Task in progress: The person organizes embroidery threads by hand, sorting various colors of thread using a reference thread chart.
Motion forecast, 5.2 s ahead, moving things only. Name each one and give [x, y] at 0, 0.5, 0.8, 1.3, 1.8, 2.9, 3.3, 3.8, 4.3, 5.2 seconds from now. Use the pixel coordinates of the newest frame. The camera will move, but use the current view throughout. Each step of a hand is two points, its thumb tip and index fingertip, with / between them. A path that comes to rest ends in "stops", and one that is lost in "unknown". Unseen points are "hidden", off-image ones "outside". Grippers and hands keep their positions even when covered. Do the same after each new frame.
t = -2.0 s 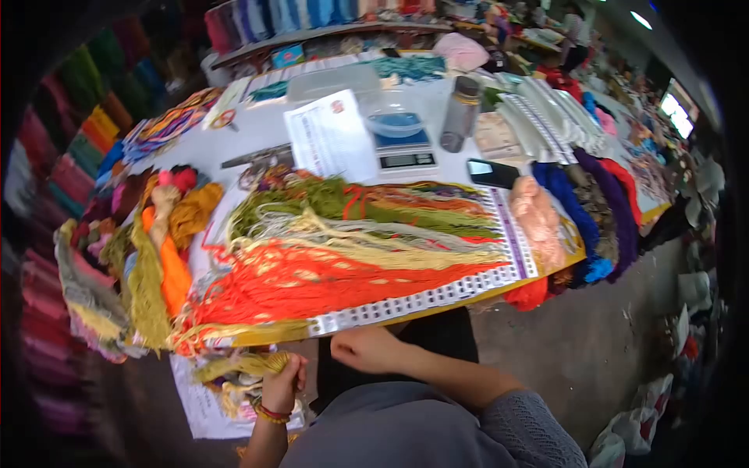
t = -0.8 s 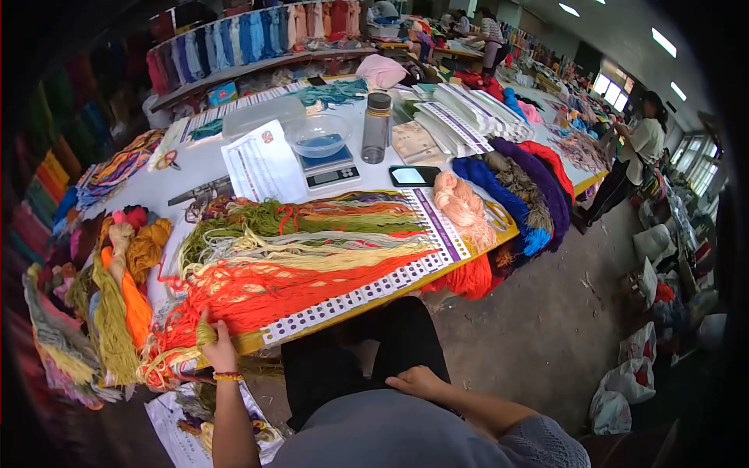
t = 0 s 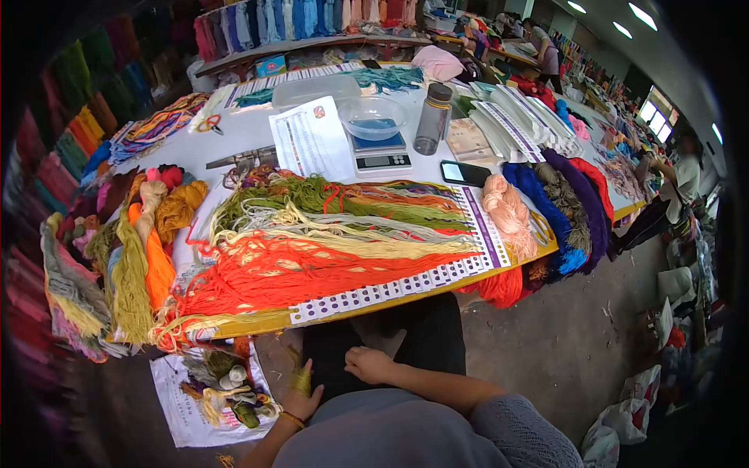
olive-green thread bundle: [302, 380] [308, 399] [288, 383] [295, 397] [294, 408] [374, 348] [378, 345] [375, 341] [367, 345] [293, 354]
left hand: [318, 387]/[310, 361] [321, 413]/[324, 392] [308, 391]/[298, 370] [308, 407]/[303, 397] [304, 411]/[305, 402] [402, 359]/[403, 349] [406, 344]/[409, 341] [400, 332]/[400, 331] [396, 347]/[396, 349] [310, 351]/[318, 363]
right hand: [346, 369]/[352, 363] [346, 392]/[354, 390] [361, 376]/[363, 365] [370, 385]/[369, 378] [372, 380]/[376, 381] [442, 337]/[449, 338] [449, 352]/[450, 352] [457, 340]/[456, 337] [461, 344]/[460, 343] [443, 330]/[450, 330]

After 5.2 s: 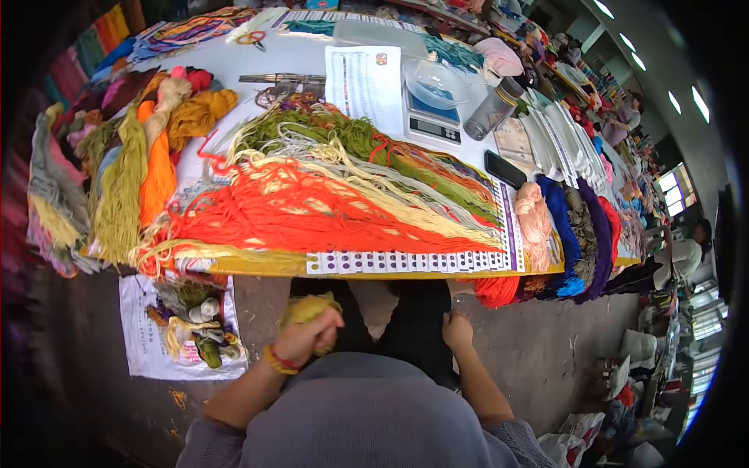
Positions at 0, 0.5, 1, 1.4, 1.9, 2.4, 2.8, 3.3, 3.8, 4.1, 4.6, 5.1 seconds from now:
olive-green thread bundle: [309, 311] [224, 337] [248, 268] [254, 276] [249, 272] [297, 293] [312, 290] [314, 288] [318, 291] [313, 292] [322, 295] [313, 291]
left hand: [331, 312]/[335, 327] [235, 326]/[250, 334] [272, 257]/[279, 256] [274, 265]/[279, 264] [266, 259]/[277, 266] [317, 285]/[334, 298] [322, 271]/[352, 271] [334, 280]/[355, 276] [342, 285]/[359, 280] [341, 288]/[352, 283] [345, 297]/[355, 286] [341, 290]/[347, 278]
right hand: [444, 314]/[449, 316] [443, 309]/[449, 306] [427, 331]/[422, 326] [511, 428]/[497, 407] [478, 316]/[479, 315] [422, 324]/[418, 318] [337, 303]/[333, 298] [353, 293]/[346, 293] [352, 296]/[346, 296] [355, 297]/[350, 298] [356, 298]/[351, 303] [354, 303]/[351, 304]

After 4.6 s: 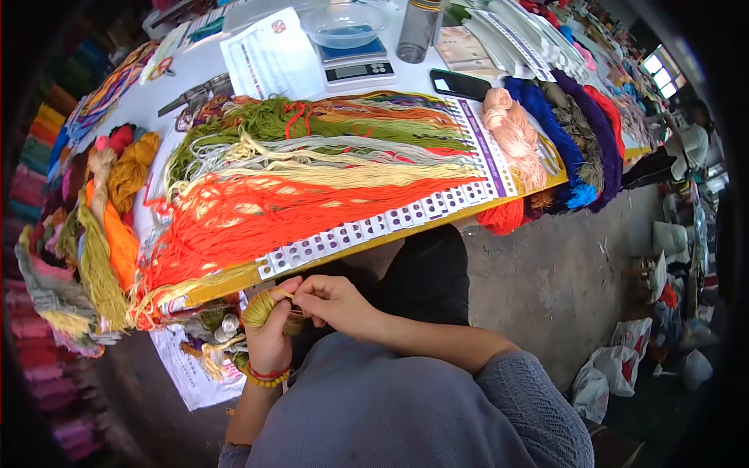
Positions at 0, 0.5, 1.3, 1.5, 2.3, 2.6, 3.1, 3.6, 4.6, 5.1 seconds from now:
olive-green thread bundle: [260, 308] [253, 305] [259, 307] [258, 308] [262, 305] [190, 301] [186, 252] [204, 245] [196, 249] [195, 250]
left hand: [285, 301]/[292, 287] [278, 296]/[284, 280] [274, 297]/[294, 284] [271, 296]/[294, 286] [275, 293]/[296, 283] [187, 287]/[204, 282] [193, 235]/[205, 236] [220, 242]/[227, 246] [210, 231]/[223, 241] [209, 229]/[223, 238]
right hand: [299, 298]/[298, 303] [301, 303]/[299, 304] [296, 300]/[294, 304] [300, 299]/[296, 307] [295, 310]/[290, 304] [345, 242]/[345, 227] [392, 198]/[396, 193] stops

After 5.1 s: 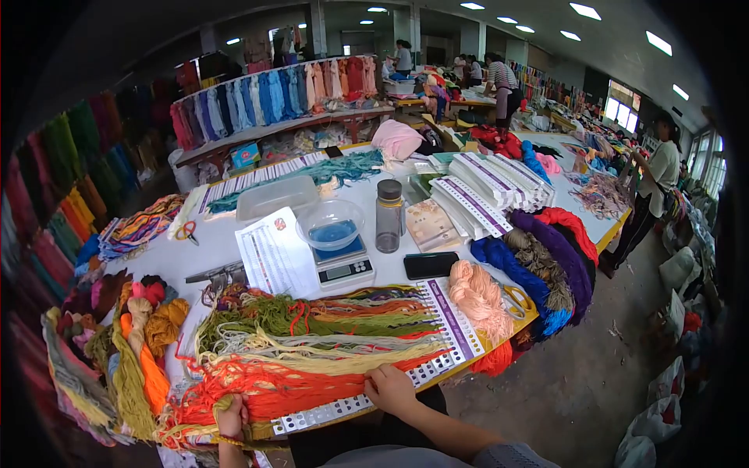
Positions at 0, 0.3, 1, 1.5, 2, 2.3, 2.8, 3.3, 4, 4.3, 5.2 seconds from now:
olive-green thread bundle: [224, 405] [224, 405] [225, 404] [209, 423] [231, 428] [230, 427] [196, 456] [316, 457] [355, 450] [358, 447] [335, 448]
left hand: [235, 393]/[245, 400] [236, 394]/[246, 400] [237, 394]/[247, 399] [214, 410]/[225, 411] [233, 415]/[245, 417] [235, 415]/[247, 417] [198, 443]/[211, 445] [329, 452]/[338, 460] [374, 450]/[377, 458] [378, 449]/[380, 455] [358, 446]/[365, 452]
right hand: [368, 382]/[371, 376] [399, 321]/[405, 306] outside [409, 429]/[414, 407] [406, 414]/[419, 393] [383, 440]/[386, 432] [398, 410]/[405, 392] [382, 448]/[385, 441] [425, 436]/[437, 419] [437, 433]/[445, 434] [415, 426]/[422, 403]

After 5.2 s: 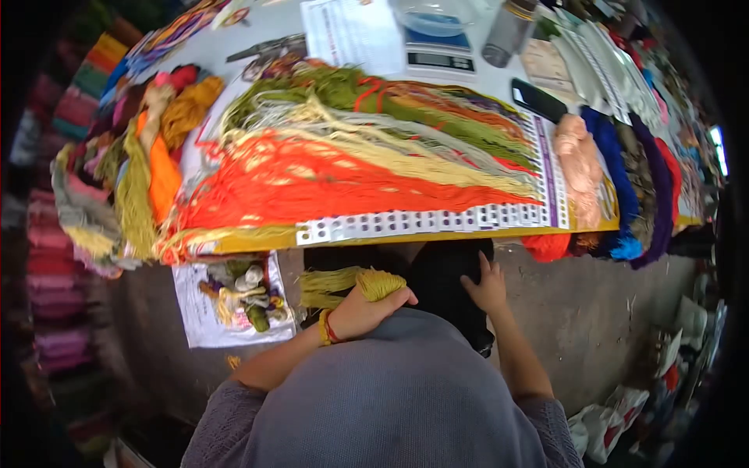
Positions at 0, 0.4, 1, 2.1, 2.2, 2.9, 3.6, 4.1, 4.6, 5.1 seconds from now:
olive-green thread bundle: [374, 284] [302, 270] [292, 262] [304, 264] [303, 266] [170, 207] [244, 175] [242, 176] [204, 182] [219, 285]
left hand: [407, 290]/[411, 300] [276, 241]/[333, 232] [315, 251]/[334, 243] [331, 257]/[351, 248] [330, 258]/[347, 252] [184, 187]/[196, 181] [261, 157]/[257, 160] [259, 156]/[256, 160] [218, 161]/[228, 159] [228, 270]/[248, 271]
right hand: [460, 281]/[477, 255] [335, 268]/[331, 260] [336, 267]/[331, 262] [344, 265]/[338, 258] [345, 266]/[337, 262] [349, 210]/[347, 201] [336, 119]/[343, 105] [314, 125]/[313, 114] [412, 153]/[422, 124] [425, 143]/[432, 127]

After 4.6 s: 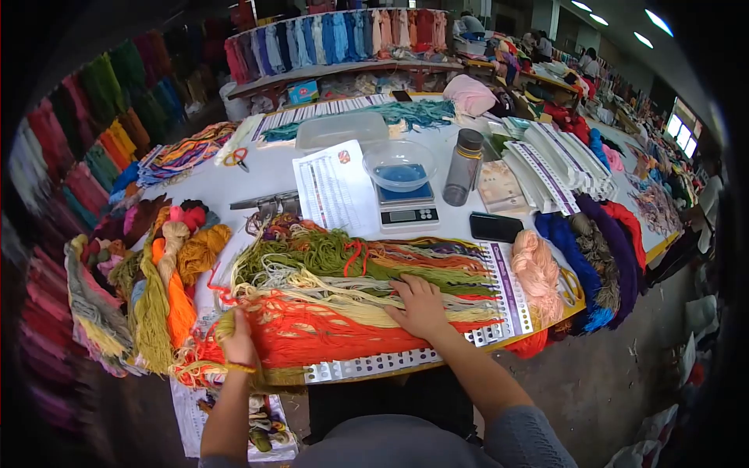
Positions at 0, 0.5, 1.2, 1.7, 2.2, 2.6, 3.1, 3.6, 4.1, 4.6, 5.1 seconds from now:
olive-green thread bundle: [226, 326] [252, 410] [316, 409] [306, 405] [299, 401] [300, 402] [307, 404] stops
left hand: [237, 312]/[244, 310] [258, 400]/[274, 401] [331, 407]/[340, 389] [326, 398]/[335, 394] [318, 395]/[331, 390] [316, 395]/[329, 391] [311, 392]/[331, 387] [315, 391]/[340, 386] stops
right hand: [391, 307]/[397, 283] [399, 302]/[403, 288] [336, 405]/[333, 408] [338, 402]/[334, 405] [335, 404]/[331, 403] [337, 400]/[334, 400] [339, 402]/[336, 401] [337, 404]/[332, 400] [343, 399]/[338, 399] [338, 413]/[337, 409] [340, 408]/[337, 409]

